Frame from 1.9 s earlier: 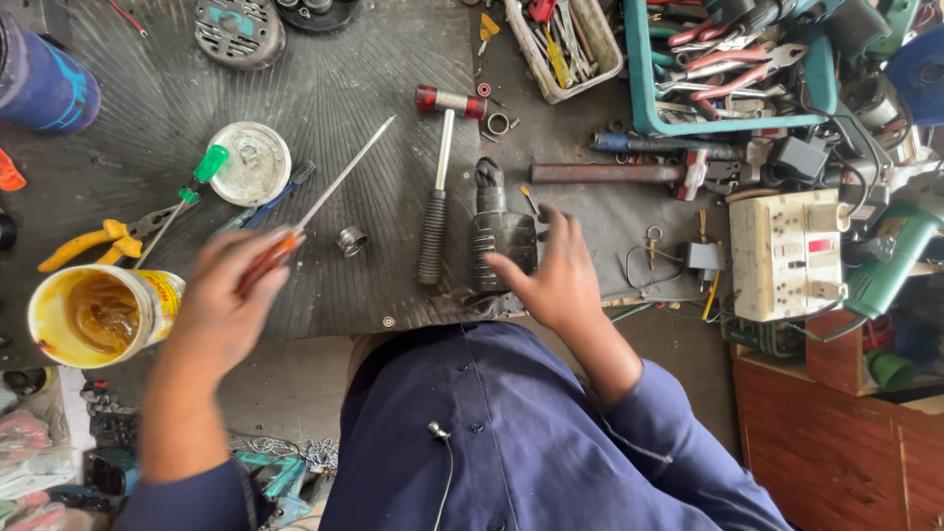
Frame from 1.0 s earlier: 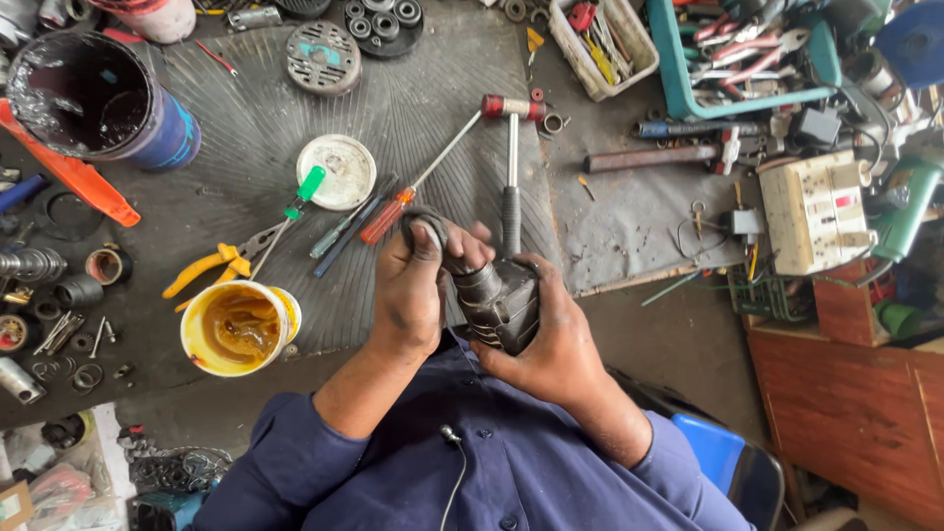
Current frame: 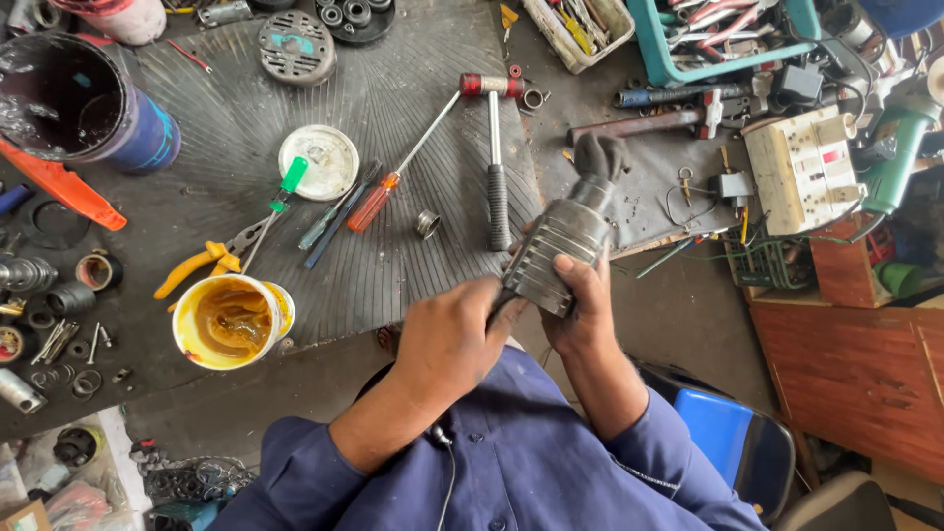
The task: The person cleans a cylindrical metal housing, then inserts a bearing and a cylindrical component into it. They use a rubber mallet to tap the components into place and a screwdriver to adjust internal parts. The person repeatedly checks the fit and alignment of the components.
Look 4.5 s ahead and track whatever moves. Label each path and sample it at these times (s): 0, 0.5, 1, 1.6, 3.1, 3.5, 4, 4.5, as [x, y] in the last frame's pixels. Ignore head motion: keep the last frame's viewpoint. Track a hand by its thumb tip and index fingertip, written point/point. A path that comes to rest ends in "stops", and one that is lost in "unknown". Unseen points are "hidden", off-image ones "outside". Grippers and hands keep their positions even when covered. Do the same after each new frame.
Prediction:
dark ribbed metal housing: [561, 251] [595, 246] [504, 303] [555, 265] [536, 291] [609, 314] [744, 275] [636, 249]
dirty grey rag: [509, 295] [459, 306] [488, 240] [559, 180] [494, 151] [505, 335] [180, 156] [462, 103]
left hand: [533, 316]/[495, 307] [382, 314]/[407, 289] [497, 212]/[505, 213] [516, 238]/[483, 222] [420, 27]/outside [525, 296]/[552, 265] [263, 177]/[256, 153] [495, 154]/[499, 80]
right hand: [561, 260]/[559, 211] [586, 262]/[627, 216] [476, 343]/[530, 256] [549, 283]/[590, 220] [517, 336]/[555, 238] [626, 365]/[601, 270] [698, 315]/[771, 229] [604, 295]/[675, 205]

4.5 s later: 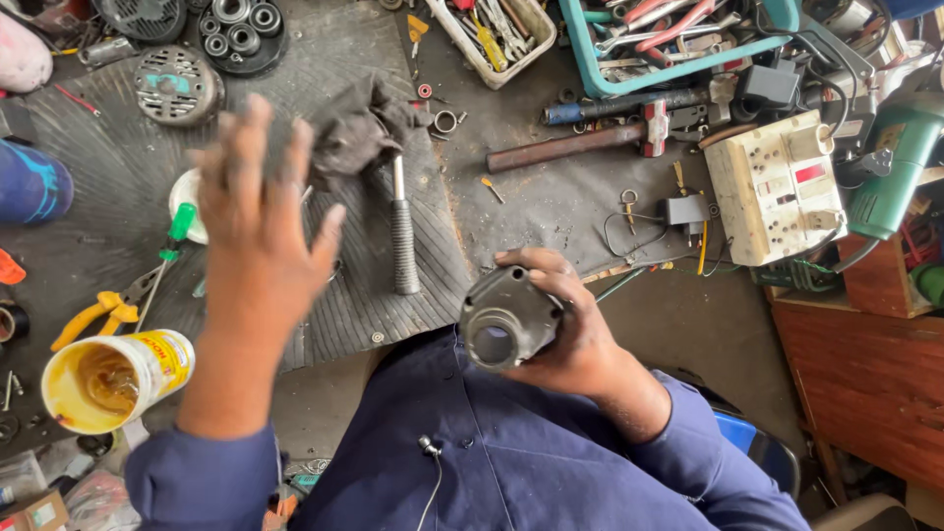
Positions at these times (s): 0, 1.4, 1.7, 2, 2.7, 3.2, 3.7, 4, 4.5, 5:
dark ribbed metal housing: [510, 316] [466, 277] [431, 312] [359, 359] [234, 431] [261, 453] [264, 457] [266, 440] [286, 449] [297, 449]
left hand: [337, 215]/[307, 142] [473, 342]/[418, 268] [418, 369]/[391, 273] [357, 403]/[290, 322] [256, 465]/[159, 413] [287, 461]/[158, 478] [302, 453]/[167, 491] [301, 437]/[191, 466] [303, 437]/[206, 467] [311, 441]/[200, 475]
right hand: [487, 359]/[532, 277] [471, 293]/[526, 238] [446, 371]/[422, 263] [378, 394]/[354, 306] [271, 461]/[231, 372] [313, 460]/[214, 394] [310, 440]/[204, 396] [302, 432]/[195, 382] [314, 426]/[221, 399] [337, 450]/[243, 404]

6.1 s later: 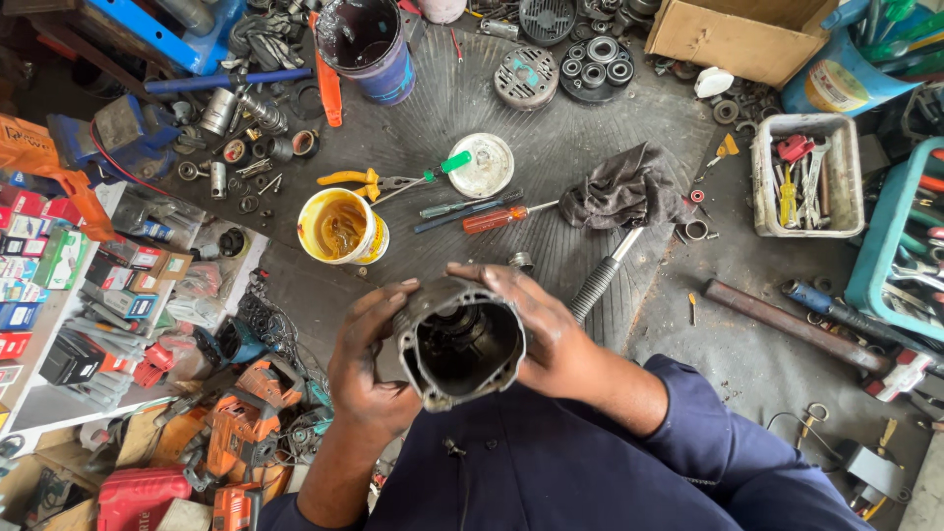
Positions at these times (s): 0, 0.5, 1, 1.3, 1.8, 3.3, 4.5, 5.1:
dark ribbed metal housing: [459, 341] [460, 328] [405, 323] [410, 322] [419, 323] [458, 331] [489, 336] [466, 354]
small steel bearing sleeve: [519, 261] [519, 261] [526, 261] [559, 266] [543, 260] hidden hidden hidden
left hand: [455, 349]/[400, 295] [455, 350]/[404, 292] [433, 359]/[374, 290] [435, 357]/[378, 290] [441, 357]/[384, 290] [447, 359]/[431, 292] [471, 373]/[478, 291] [445, 388]/[429, 318]
right hand: [474, 364]/[477, 272] [524, 294]/[532, 253] [541, 255]/[539, 245] [560, 259]/[569, 244] [586, 252]/[557, 262] [556, 450]/[478, 318] [579, 372]/[584, 368] [536, 366]/[516, 357]

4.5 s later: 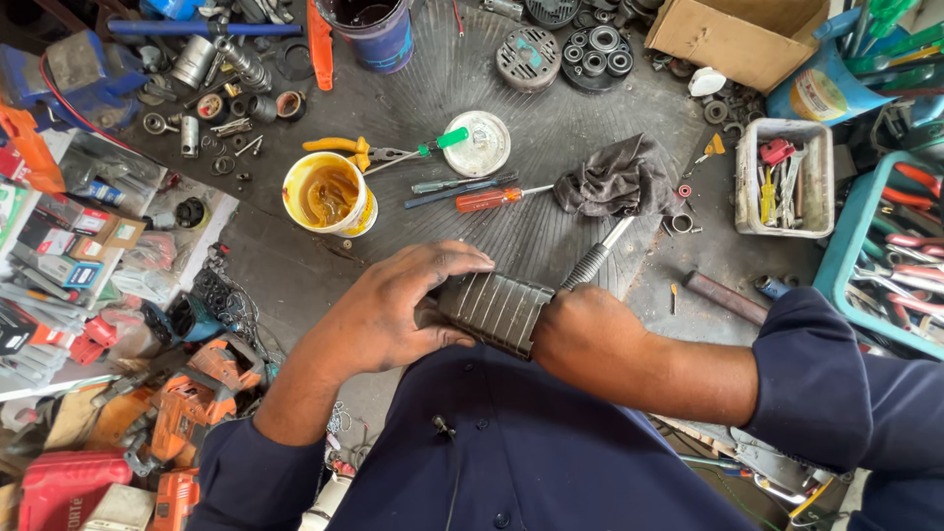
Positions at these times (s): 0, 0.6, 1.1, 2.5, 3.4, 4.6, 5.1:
dark ribbed metal housing: [491, 310] [466, 327] [495, 329] [500, 318] [493, 354] [504, 303] [507, 301]
left hand: [469, 347]/[484, 264] [443, 360]/[431, 289] [482, 366]/[477, 292] [465, 340]/[500, 267] [456, 369]/[481, 295] [486, 255]/[489, 244] [477, 225]/[473, 200]
right hand: [567, 354]/[572, 350] [536, 342]/[516, 333] [569, 368]/[560, 360] [525, 398]/[525, 370] [442, 378]/[524, 300] [476, 333]/[514, 256] [479, 339]/[513, 270]

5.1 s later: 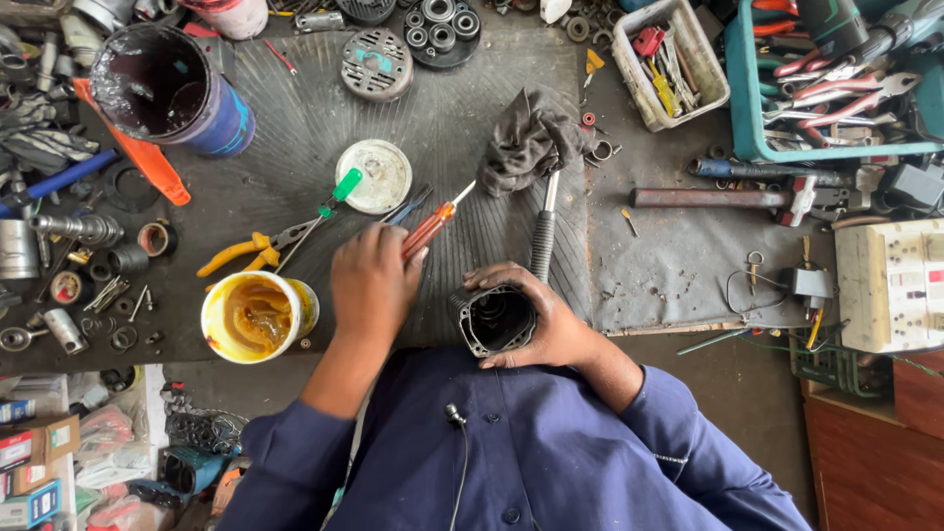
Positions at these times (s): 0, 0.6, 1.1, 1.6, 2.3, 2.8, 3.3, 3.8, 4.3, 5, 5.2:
dark ribbed metal housing: [493, 319] [491, 321] [503, 316] [505, 317] [503, 316] [502, 313] [494, 319] [674, 217] [727, 194] [481, 304] [477, 305]
long orange-handled screwdriver: [443, 214] [453, 360] [452, 370] [449, 358] [456, 356] [460, 354] [399, 355] [421, 318] [400, 280] [397, 238] [397, 238]
left hand: [420, 255]/[403, 236] [295, 477]/[361, 463] [465, 399]/[490, 368] [465, 380]/[485, 359] [478, 370]/[484, 362] [483, 370]/[493, 355] [362, 416]/[382, 384] [516, 337]/[516, 300] [460, 256]/[473, 232] [454, 352]/[445, 257] [495, 361]/[463, 263]
right hand: [486, 368]/[482, 288] [486, 368]/[470, 292] [490, 370]/[467, 292] [491, 371]/[468, 293] [486, 375]/[466, 296] [485, 374]/[465, 293] [490, 367]/[476, 287] [789, 209]/[694, 169] [852, 151]/[706, 144] [479, 343]/[471, 263] [495, 337]/[482, 263]

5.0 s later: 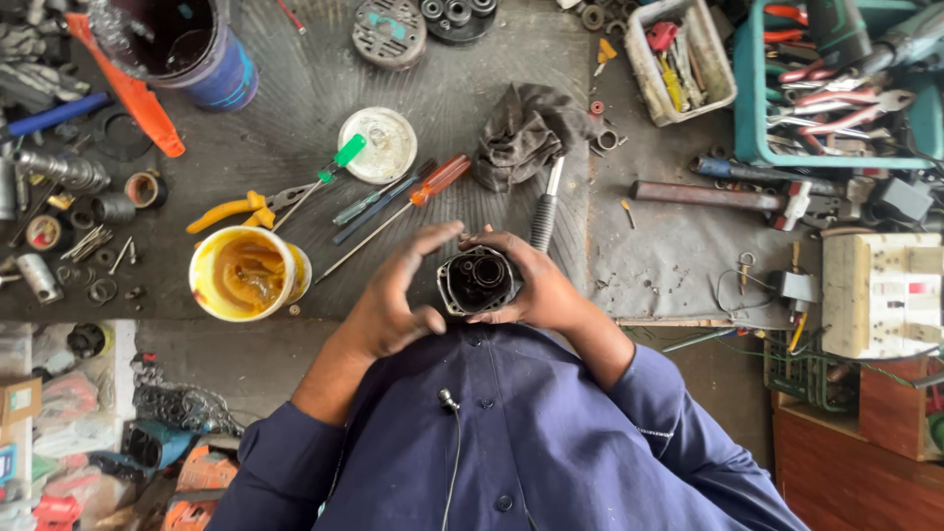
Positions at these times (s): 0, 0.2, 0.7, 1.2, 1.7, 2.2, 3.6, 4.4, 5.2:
dark ribbed metal housing: [478, 282] [474, 282] [621, 284] [621, 265] [641, 264] [632, 277] [591, 439] outside outside
left hand: [451, 322]/[447, 228] [488, 338]/[465, 236] [516, 307]/[501, 236] [509, 287]/[514, 244] [521, 275]/[528, 238] [542, 278]/[556, 242] [543, 417]/[566, 334] outside/[320, 484] outside/[311, 516]
right hand: [472, 320]/[471, 239] [488, 317]/[481, 240] [573, 319]/[641, 240] [582, 279]/[648, 241] [606, 273]/[671, 234] [596, 278]/[673, 262] [579, 415]/[623, 372] [375, 519]/[398, 481] outside/[380, 510]

